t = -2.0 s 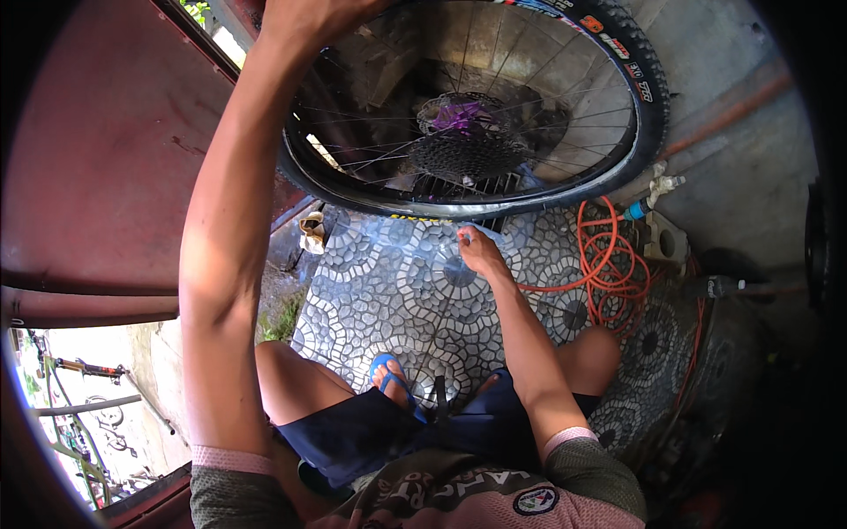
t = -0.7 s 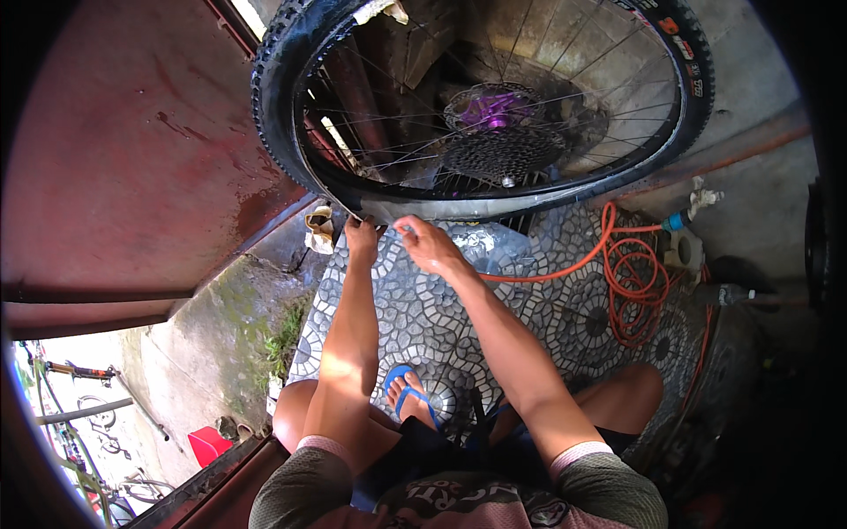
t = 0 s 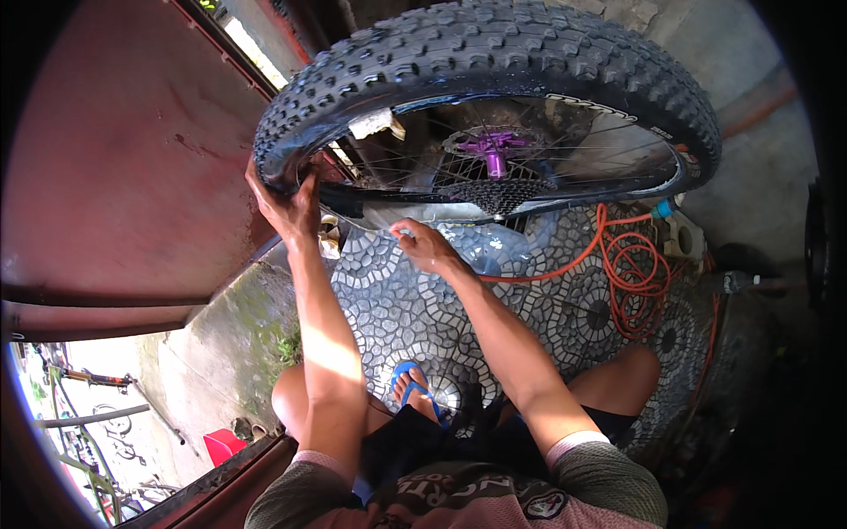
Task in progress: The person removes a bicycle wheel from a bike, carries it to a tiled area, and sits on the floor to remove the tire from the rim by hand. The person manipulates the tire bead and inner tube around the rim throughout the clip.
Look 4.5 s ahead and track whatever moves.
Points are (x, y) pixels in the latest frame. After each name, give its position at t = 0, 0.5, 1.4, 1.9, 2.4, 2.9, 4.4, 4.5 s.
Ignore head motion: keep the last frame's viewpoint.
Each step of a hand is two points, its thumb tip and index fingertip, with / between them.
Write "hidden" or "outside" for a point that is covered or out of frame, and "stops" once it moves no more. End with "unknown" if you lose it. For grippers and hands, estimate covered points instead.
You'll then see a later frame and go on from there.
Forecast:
bicycle wheel with black knobby tire and purple hub: (490, 132) (486, 112) (484, 108) (476, 108) (479, 110) (450, 106) (455, 113) (454, 113)
orange water hose: (598, 238) (599, 240) (612, 274) stops
left hand: (314, 156)/(257, 147) (323, 113)/(277, 120) (323, 112)/(277, 117) (326, 152)/(271, 142) (423, 222)/(410, 216) (413, 209)/(404, 209) (413, 218)/(410, 217) (412, 218)/(410, 218)
right hand: (401, 236)/(397, 227) (401, 238)/(397, 226) (477, 230)/(478, 225) (471, 227)/(473, 224) (467, 240)/(464, 236) (468, 268)/(463, 263) stops

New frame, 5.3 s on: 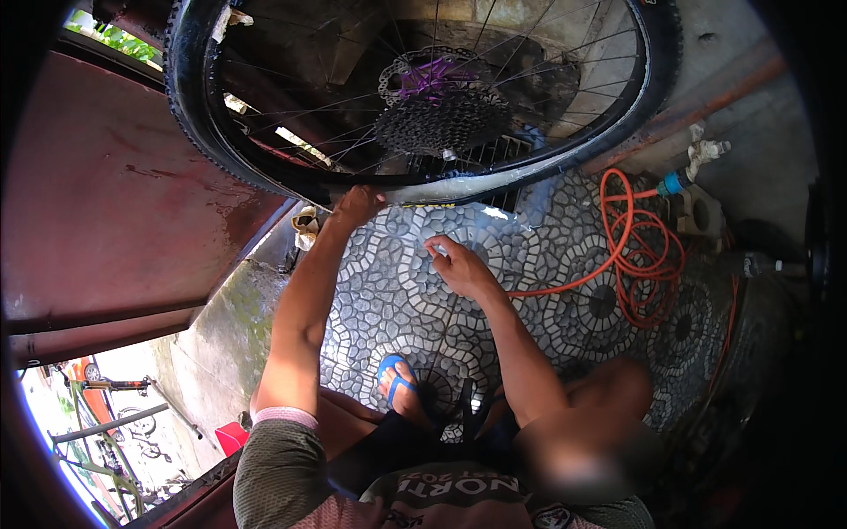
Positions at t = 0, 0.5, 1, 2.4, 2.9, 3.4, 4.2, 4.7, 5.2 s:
bicycle wheel with black knobby tire and purple hub: (427, 82) (432, 87) (431, 87) (433, 85) (431, 86) (446, 77) (451, 73) stops
orange water hose: (614, 258) (616, 263) (617, 261) (616, 264) (614, 259) (553, 210) (505, 203) (512, 201) (507, 207)
left hand: (383, 201)/(378, 198) (384, 189)/(379, 192) (387, 205)/(381, 200) (383, 203)/(383, 200) (375, 225)/(366, 219) (325, 226)/(339, 230) (333, 200)/(314, 190) (339, 194)/(314, 191) (338, 196)/(315, 194)
right hand: (435, 255)/(431, 245) (445, 255)/(443, 244) (440, 256)/(435, 245) (444, 262)/(440, 252) (429, 262)/(425, 249) (326, 240)/(330, 233) (340, 206)/(344, 199) (344, 202)/(354, 199) (355, 204)/(355, 200)

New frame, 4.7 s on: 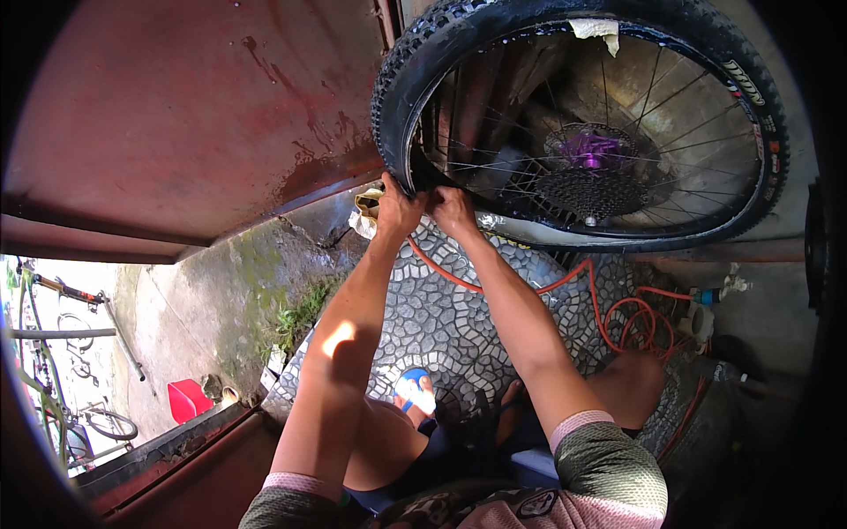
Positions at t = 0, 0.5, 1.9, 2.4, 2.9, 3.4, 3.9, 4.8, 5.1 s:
bicycle wheel with black knobby tire and purple hub: (585, 139) (586, 140) (590, 145) (588, 145) (588, 139) (590, 140) (586, 139) (604, 144) (594, 142)
right hand: (423, 202)/(431, 202) (436, 209)/(437, 205) (425, 213)/(433, 206) (431, 212)/(435, 210) (443, 215)/(449, 210) (432, 210)/(439, 207) (432, 211)/(439, 207) (449, 199)/(454, 206) (466, 203)/(474, 205)

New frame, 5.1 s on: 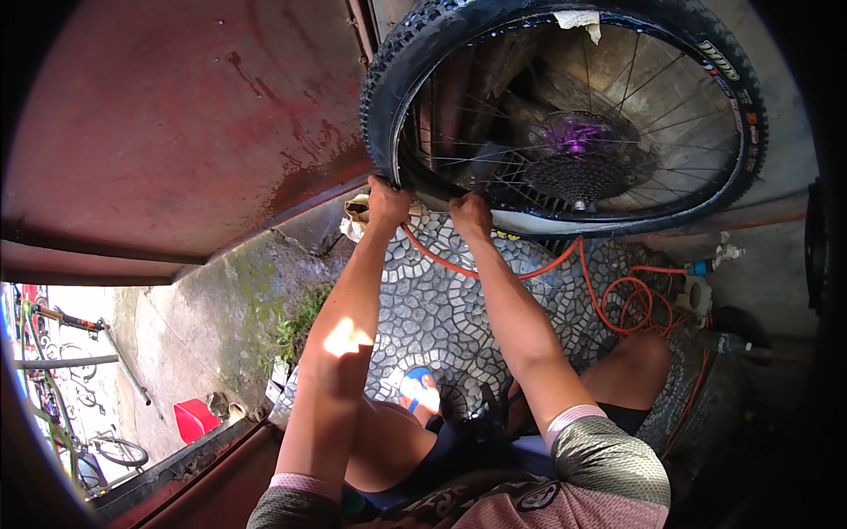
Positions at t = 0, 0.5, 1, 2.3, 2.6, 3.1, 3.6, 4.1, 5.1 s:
bicycle wheel with black knobby tire and purple hub: (568, 127) (563, 127) (561, 128) (541, 124) (535, 126) (540, 124) (558, 131) (551, 144) (563, 135)
orange water hose: (577, 243) (573, 242) (574, 241) (592, 244) (608, 273) (595, 242) (602, 261) (597, 243) (587, 240)
left hand: (408, 184)/(380, 181) (405, 185)/(375, 181) (403, 185)/(373, 182) (412, 209)/(410, 212) (414, 211)/(401, 221) (376, 153)/(339, 145) (370, 176)/(343, 155) (370, 206)/(337, 170) (385, 188)/(356, 162)
right hand: (448, 200)/(455, 201) (425, 213)/(427, 210) (441, 207)/(444, 208) (429, 240)/(425, 225) (495, 239)/(494, 239) (447, 225)/(449, 231) (474, 235)/(474, 237) (433, 246)/(434, 242) (425, 221)/(428, 220)

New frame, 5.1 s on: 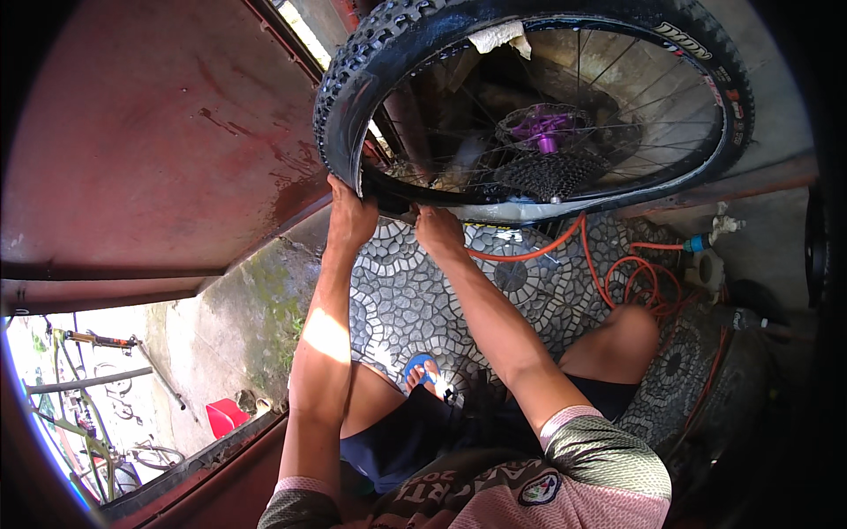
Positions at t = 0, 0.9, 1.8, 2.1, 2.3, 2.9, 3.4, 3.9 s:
right hand: (417, 216)/(421, 215) (413, 232)/(412, 233) (456, 224)/(458, 226) (459, 226)/(458, 225) (483, 220)/(483, 219) (429, 214)/(429, 209) (413, 208)/(417, 204) (429, 211)/(426, 200)

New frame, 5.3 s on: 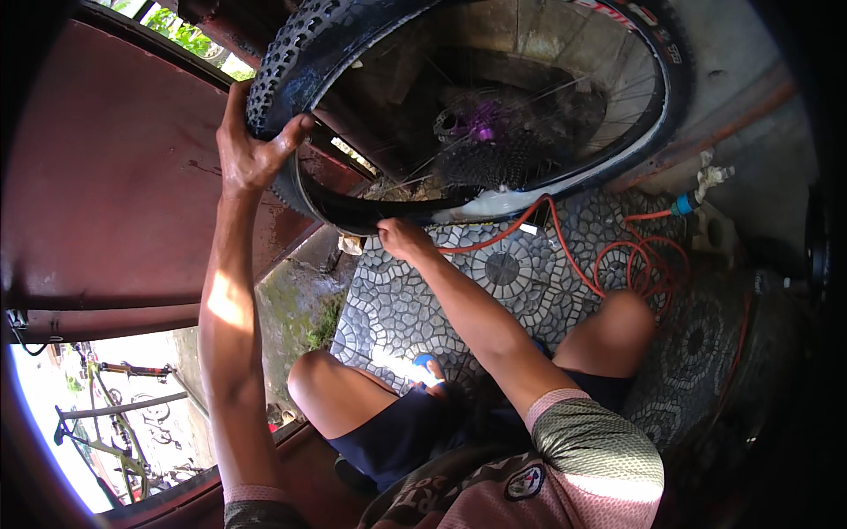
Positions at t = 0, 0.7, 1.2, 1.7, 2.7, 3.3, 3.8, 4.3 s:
bicycle wheel with black knobby tire and purple hub: (479, 116) (452, 113) (407, 120) (416, 133) (423, 142) (432, 143) (438, 140) (444, 140)
orange water hose: (547, 200) (531, 202) (532, 227) (545, 225) (477, 223) (501, 227) (555, 235) (533, 225)
left hand: (309, 119)/(263, 86) (330, 110)/(273, 54) (318, 32)/outside (301, 180)/(237, 162) (311, 242)/(300, 235) (309, 245)/(290, 224) (306, 249)/(287, 227) (308, 249)/(281, 231)
right hand: (377, 230)/(376, 229) (355, 227)/(360, 220) (383, 273)/(387, 275) (380, 263)/(379, 254) (330, 245)/(325, 237) (348, 253)/(345, 244) (434, 263)/(433, 258) (384, 263)/(382, 263)

